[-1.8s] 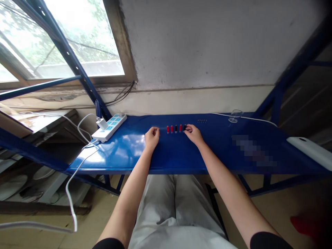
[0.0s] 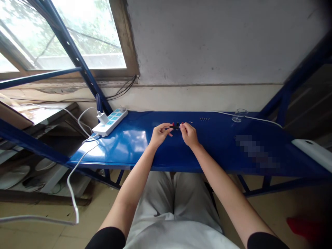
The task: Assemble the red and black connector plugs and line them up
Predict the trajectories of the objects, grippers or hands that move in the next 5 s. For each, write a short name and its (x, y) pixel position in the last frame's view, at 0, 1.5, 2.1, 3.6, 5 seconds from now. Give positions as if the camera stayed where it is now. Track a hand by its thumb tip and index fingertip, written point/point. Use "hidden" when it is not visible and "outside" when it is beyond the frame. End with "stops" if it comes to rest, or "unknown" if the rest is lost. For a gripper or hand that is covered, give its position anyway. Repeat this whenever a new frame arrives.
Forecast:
left hand: (173, 129)/(172, 126) (170, 126)/(172, 131) (170, 126)/(171, 130) (166, 122)/(167, 128) (172, 127)/(174, 128)
right hand: (182, 126)/(182, 131) (180, 126)/(182, 134) (181, 126)/(183, 134) (187, 124)/(189, 133) (173, 131)/(173, 133)

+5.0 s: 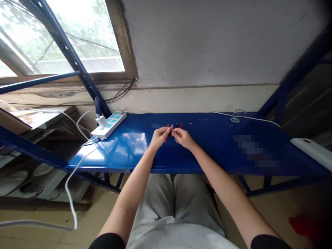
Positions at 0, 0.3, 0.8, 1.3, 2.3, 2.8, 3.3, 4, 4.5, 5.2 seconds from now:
black connector plug: (170, 132) (172, 131) (179, 124) (191, 121) stops
red connector plug: (182, 126) (182, 126) (182, 126) (182, 126) (182, 126) (182, 126) (182, 126) (182, 126) (181, 125) (174, 129)
right hand: (173, 133)/(172, 134) (171, 135)/(172, 135) (180, 126)/(181, 126) (191, 122)/(194, 124) (191, 122)/(195, 125) (194, 124)/(195, 125) (195, 125)/(194, 125) (187, 131)/(187, 130) (180, 131)/(181, 130) (177, 131)/(172, 128)

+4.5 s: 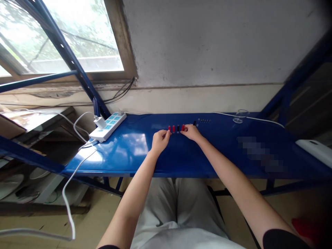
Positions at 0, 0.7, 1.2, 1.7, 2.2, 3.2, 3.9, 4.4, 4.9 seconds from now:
red connector plug: (183, 127) (177, 132) (177, 134) (178, 133) (174, 131) (172, 137) (174, 136) (193, 127) (196, 125)
left hand: (170, 131)/(171, 135) (175, 134)/(175, 132) (176, 135)/(175, 133) (174, 132)/(174, 134) (170, 128)/(171, 132) (173, 132)/(174, 135) stops
right hand: (181, 132)/(183, 132) (179, 133)/(174, 130) (182, 131)/(181, 136) (182, 129)/(185, 137) (186, 128)/(186, 135) (174, 139)/(174, 139) (173, 139)/(175, 139) (193, 128)/(194, 129) (195, 126)/(196, 126)

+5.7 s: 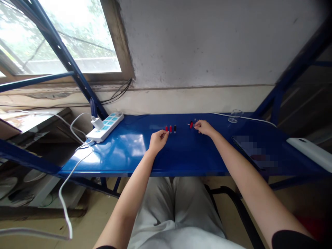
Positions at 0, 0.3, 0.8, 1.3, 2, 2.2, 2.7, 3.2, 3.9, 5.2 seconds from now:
left hand: (169, 133)/(167, 137) (169, 133)/(168, 137) (168, 133)/(167, 137) (169, 133)/(168, 136) (169, 133)/(168, 137) (172, 134)/(169, 127) (171, 133)/(170, 130) (172, 133)/(170, 131) (169, 130)/(168, 139) (170, 132)/(170, 129)
right hand: (194, 128)/(194, 127) (194, 127)/(197, 129) (193, 128)/(195, 129) (185, 131)/(187, 131) (175, 131)/(176, 131) (174, 131)/(174, 131) (176, 132)/(174, 130) (178, 128)/(179, 136) (177, 129)/(178, 137) (180, 127)/(180, 135)

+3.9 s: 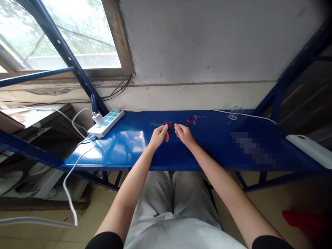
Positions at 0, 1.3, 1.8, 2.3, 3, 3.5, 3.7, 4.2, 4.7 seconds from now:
black connector plug: (171, 128) (173, 126) (170, 128) (168, 128) (167, 126) (168, 130) (168, 130) (172, 125) (193, 120)
left hand: (168, 126)/(168, 135) (170, 127)/(169, 125) (165, 124)/(165, 130) (164, 124)/(164, 128) (165, 124)/(165, 129) (168, 126)/(168, 129) (168, 126)/(169, 128) (168, 127)/(168, 125) (167, 128)/(168, 128)
right hand: (176, 125)/(177, 133) (179, 122)/(180, 131) (175, 125)/(176, 132) (173, 128)/(172, 131) (176, 125)/(176, 127) (169, 132)/(170, 134) (169, 133)/(169, 133) (171, 129)/(173, 129) (192, 123)/(195, 124)

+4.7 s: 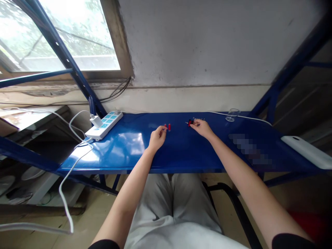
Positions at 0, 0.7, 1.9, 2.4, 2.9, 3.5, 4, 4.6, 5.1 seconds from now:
right hand: (190, 125)/(194, 126) (190, 127)/(192, 128) (193, 128)/(195, 129) (193, 128)/(194, 129) (193, 129)/(195, 129) (168, 132)/(169, 130) (169, 129)/(166, 127) (175, 125)/(176, 134) (176, 125)/(178, 134)

